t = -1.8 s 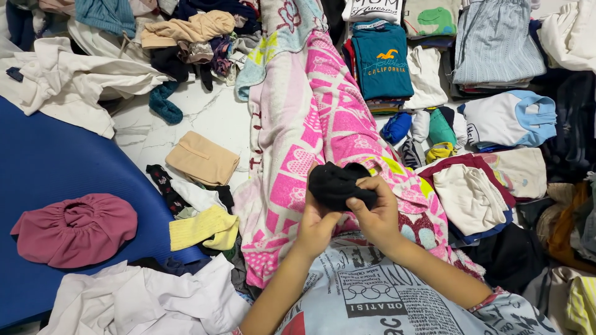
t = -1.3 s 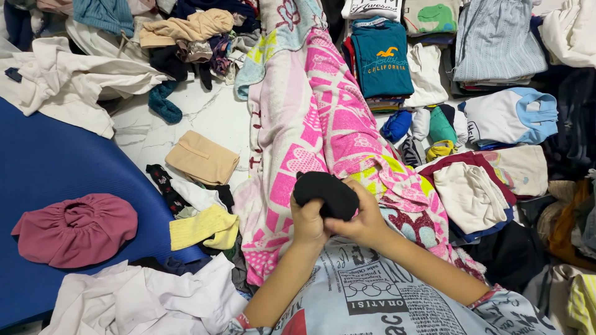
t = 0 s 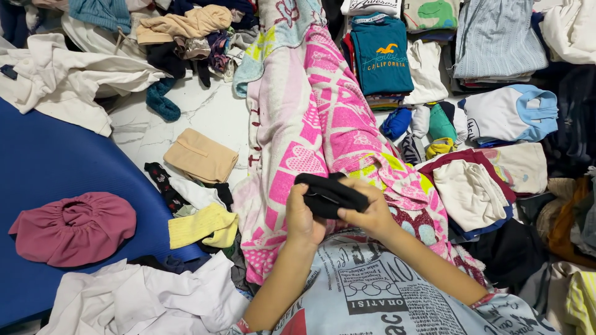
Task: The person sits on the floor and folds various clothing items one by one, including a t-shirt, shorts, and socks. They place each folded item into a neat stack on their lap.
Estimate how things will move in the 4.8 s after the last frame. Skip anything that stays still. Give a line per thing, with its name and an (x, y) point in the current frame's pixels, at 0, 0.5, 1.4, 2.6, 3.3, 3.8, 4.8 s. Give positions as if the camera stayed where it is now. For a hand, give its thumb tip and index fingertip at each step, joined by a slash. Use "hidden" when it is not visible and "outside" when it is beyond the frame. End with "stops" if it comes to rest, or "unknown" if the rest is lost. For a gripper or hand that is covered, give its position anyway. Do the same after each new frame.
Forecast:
black underwear with lettered waistband: (331, 195) (349, 205) (352, 201) (356, 202) (349, 200) (354, 231) (397, 137)
left hand: (305, 184)/(316, 182) (365, 221)/(350, 221) (332, 203)/(340, 195) (329, 206)/(338, 201) (333, 202)/(331, 183) (317, 212)/(322, 228) (255, 153)/(263, 154)
right hand: (343, 213)/(339, 202) (347, 191)/(337, 188) (368, 183)/(357, 183) (368, 195)/(374, 176) (383, 185)/(367, 194) (406, 239)/(396, 241) (395, 149)/(404, 134)

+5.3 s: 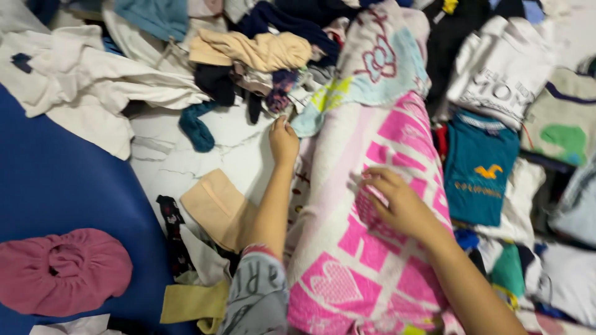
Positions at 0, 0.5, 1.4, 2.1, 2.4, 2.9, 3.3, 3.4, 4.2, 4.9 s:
black underwear with lettered waistband: (479, 251) (496, 261) stops
navy patterned underwear with cream waistband: (280, 90) (280, 90) (280, 90) (280, 90) (280, 90) (280, 90) (280, 90) (263, 119) (350, 312) hidden
white sock with cartoon print: (285, 113) (285, 139) (117, 312) (80, 316) (80, 316) (80, 316) (80, 316) hidden hidden hidden
plain white ankle sock: hidden (301, 90) (302, 89) (274, 212) (210, 248) (224, 244) stops
black ankle sock: (253, 107) (253, 107) (253, 107) (253, 107) (253, 107) (260, 223) (169, 251) (181, 250) (201, 290) (201, 290)
left hand: (288, 124)/(285, 115) (268, 134)/(274, 129) (218, 253)/(210, 247) (265, 207)/(253, 185) (192, 272)/(191, 262) (275, 215)/(261, 194) (205, 235)/(177, 239) (209, 237)/(170, 234) (316, 231)/(307, 212) outside
right hand: (374, 200)/(362, 181) (371, 203)/(365, 196) (302, 122)/(295, 108) (298, 189)/(289, 193) (279, 149)/(270, 134) (309, 212)/(294, 212) (286, 151)/(279, 137) (292, 154)/(287, 137) (437, 220)/(419, 174) outside

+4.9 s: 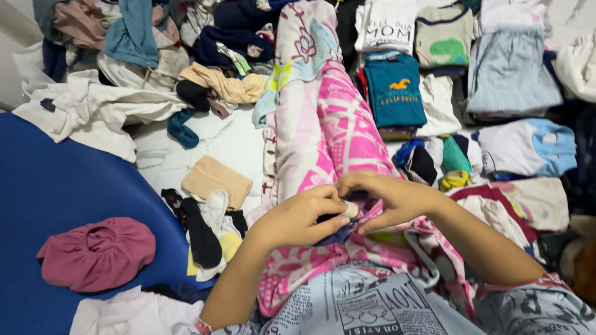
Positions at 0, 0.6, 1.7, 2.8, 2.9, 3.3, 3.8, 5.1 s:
navy patterned underwear with cream waistband: (345, 216) (348, 283) (328, 225) (348, 271) (339, 275) (313, 205) (330, 206) (413, 238)
left hand: (343, 223)/(347, 212) (344, 249)/(339, 214) (292, 225)/(288, 223) (348, 287)/(336, 266) (334, 266)/(329, 251) (309, 209)/(316, 200) (319, 224)/(316, 216) (337, 242)/(322, 230)
right hand: (363, 225)/(349, 202) (387, 220)/(382, 214) (397, 199)/(395, 190) (408, 253)/(398, 236) (412, 225)/(406, 212) (388, 202)/(389, 201) (379, 222)/(386, 217) (410, 223)/(417, 220)

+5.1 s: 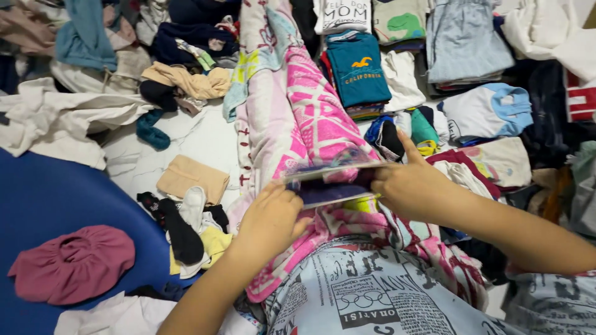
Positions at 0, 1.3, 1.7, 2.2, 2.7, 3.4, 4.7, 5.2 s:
navy patterned underwear with cream waistband: (333, 183) (322, 197) (324, 158) (327, 181) (322, 197) (319, 192) (317, 194) (321, 197)
left hand: (313, 226)/(298, 217) (266, 203)/(260, 201) (265, 176)/(261, 167) (262, 188)/(261, 181) (263, 206)/(267, 199) (255, 202)/(262, 193) (289, 218)/(276, 219) (286, 216)/(285, 205)
right hand: (380, 197)/(386, 193) (394, 165)/(402, 161) (374, 159)/(386, 149) (383, 150)/(385, 141) (395, 175)/(383, 171) (378, 161)/(371, 159) (352, 192)/(358, 183) (357, 193)/(349, 188)

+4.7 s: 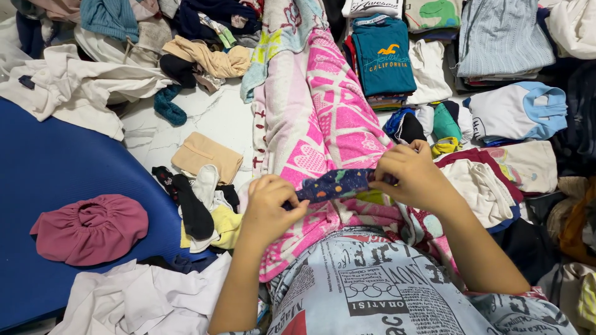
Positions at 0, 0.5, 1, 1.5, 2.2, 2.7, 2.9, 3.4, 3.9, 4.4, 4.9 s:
navy patterned underwear with cream waistband: (336, 184) (340, 188) (354, 210) (357, 201) (314, 185) (327, 187) (332, 188) (333, 183) (339, 187) (352, 181) (344, 181)
left hand: (306, 206)/(293, 206) (304, 203)/(303, 192) (325, 202)/(334, 188) (349, 208)/(334, 172) (318, 197)/(309, 171) (331, 201)/(323, 173) (334, 201)/(327, 173) (337, 196)/(326, 165) (348, 191)/(336, 183) (345, 177)/(331, 167) (331, 175)/(336, 177)
right hand: (372, 187)/(380, 178) (377, 188)/(369, 182) (368, 233)/(381, 214) (367, 199)/(356, 176) (365, 239)/(367, 218) (365, 245)/(368, 231) (380, 221)/(384, 208) (380, 218)/(384, 207) (350, 196)/(354, 172) (368, 184)/(359, 183) (351, 179)/(348, 171)

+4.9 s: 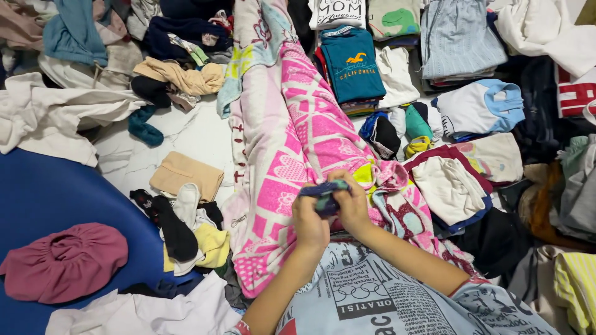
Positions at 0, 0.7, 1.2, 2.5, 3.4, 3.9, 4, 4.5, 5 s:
navy patterned underwear with cream waistband: (325, 195) (324, 189) (361, 202) (357, 203) (331, 198) (329, 193) (331, 196) (324, 204) (377, 151)
left hand: (312, 191)/(317, 192) (311, 185)/(310, 176) (361, 221)/(355, 209) (368, 230)/(360, 224) (301, 182)/(321, 183) (313, 196)/(312, 183) (332, 203)/(317, 187) (328, 186)/(325, 198) (278, 182)/(287, 176)
right hand: (331, 192)/(328, 185) (344, 189)/(335, 186) (368, 204)/(358, 180) (361, 178)/(349, 179) (367, 185)/(357, 194) (353, 189)/(342, 182) (356, 188)/(349, 186) (335, 220)/(327, 186) (376, 146)/(382, 141)

